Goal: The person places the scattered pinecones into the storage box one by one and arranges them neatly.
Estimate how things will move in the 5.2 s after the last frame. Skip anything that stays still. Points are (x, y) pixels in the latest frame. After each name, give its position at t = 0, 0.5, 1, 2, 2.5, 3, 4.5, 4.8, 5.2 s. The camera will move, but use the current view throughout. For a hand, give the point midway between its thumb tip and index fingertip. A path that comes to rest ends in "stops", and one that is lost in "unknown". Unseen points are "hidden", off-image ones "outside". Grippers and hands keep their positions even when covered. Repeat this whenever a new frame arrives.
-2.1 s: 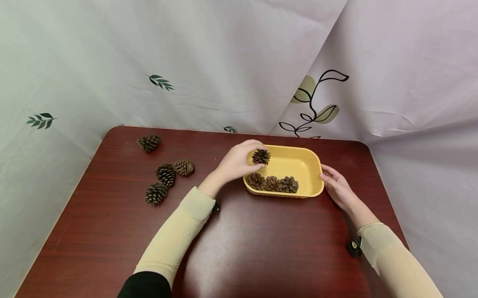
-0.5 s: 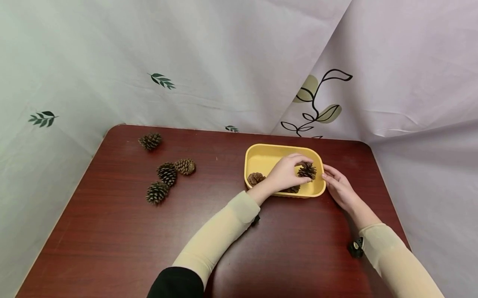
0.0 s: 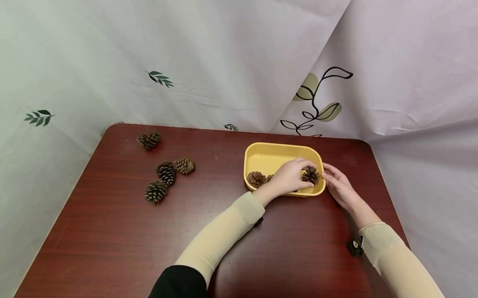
brown pinecone: (310, 175) (310, 179) (309, 183) stops
left hand: (315, 177) (314, 182) (313, 185) (312, 182) (307, 175) (289, 170) (193, 159) (181, 163) (176, 163)

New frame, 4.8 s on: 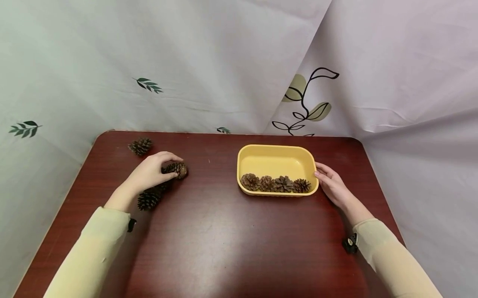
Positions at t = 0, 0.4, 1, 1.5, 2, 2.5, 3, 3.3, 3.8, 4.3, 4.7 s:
brown pinecone: (177, 171) (177, 170) (176, 170) (177, 166) (185, 162) (201, 157) (219, 152) (231, 152) (246, 155) (249, 161) (251, 163)
left hand: (173, 168) (168, 168) (168, 169) (169, 165) (177, 162) (194, 158) (214, 151) (227, 150) (242, 154) (247, 159) (248, 162)

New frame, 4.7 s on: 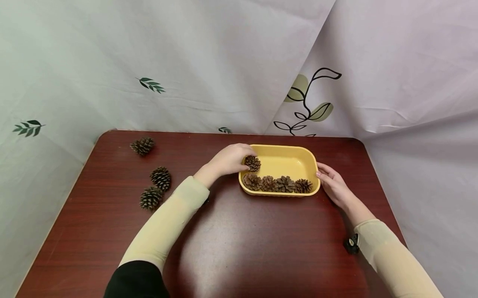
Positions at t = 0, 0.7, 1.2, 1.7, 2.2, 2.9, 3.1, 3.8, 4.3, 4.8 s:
left hand: (250, 162) (251, 164) (251, 165) (252, 164) (251, 164) (243, 159) (235, 160) (197, 164) (170, 176) (147, 191)

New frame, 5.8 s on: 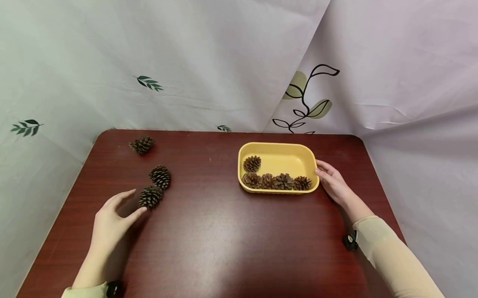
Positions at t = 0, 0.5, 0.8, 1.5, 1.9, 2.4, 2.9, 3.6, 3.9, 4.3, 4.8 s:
dark pinecone: (151, 196) (150, 196) (151, 196) (150, 195) (158, 190) (175, 180) (203, 167) (236, 155) (247, 153) (256, 152) (265, 154)
left hand: (133, 201) (138, 201) (140, 201) (141, 199) (148, 195) (166, 184) (195, 170) (229, 157) (240, 154) (252, 152) (262, 154)

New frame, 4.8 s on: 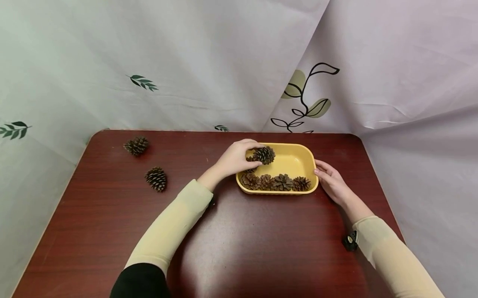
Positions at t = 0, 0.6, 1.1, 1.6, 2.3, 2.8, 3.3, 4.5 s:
dark pinecone: (264, 155) (267, 159) (266, 163) (264, 166) stops
left hand: (261, 155) (267, 159) (268, 162) (267, 165) (265, 165) (263, 161) (251, 153) (196, 156)

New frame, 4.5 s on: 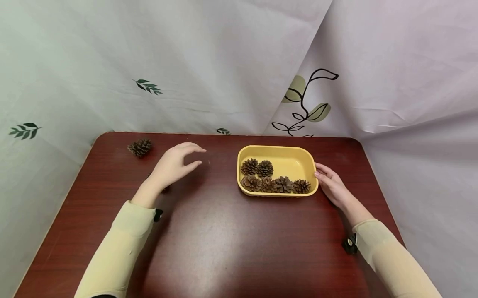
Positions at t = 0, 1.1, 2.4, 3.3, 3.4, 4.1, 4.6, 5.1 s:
dark pinecone: hidden (159, 180) (163, 179) (165, 177) (169, 177) (189, 169) (200, 164) (214, 159)
left hand: (199, 158) (157, 179) (158, 179) (162, 179) (165, 178) (187, 171) (198, 166) (211, 160)

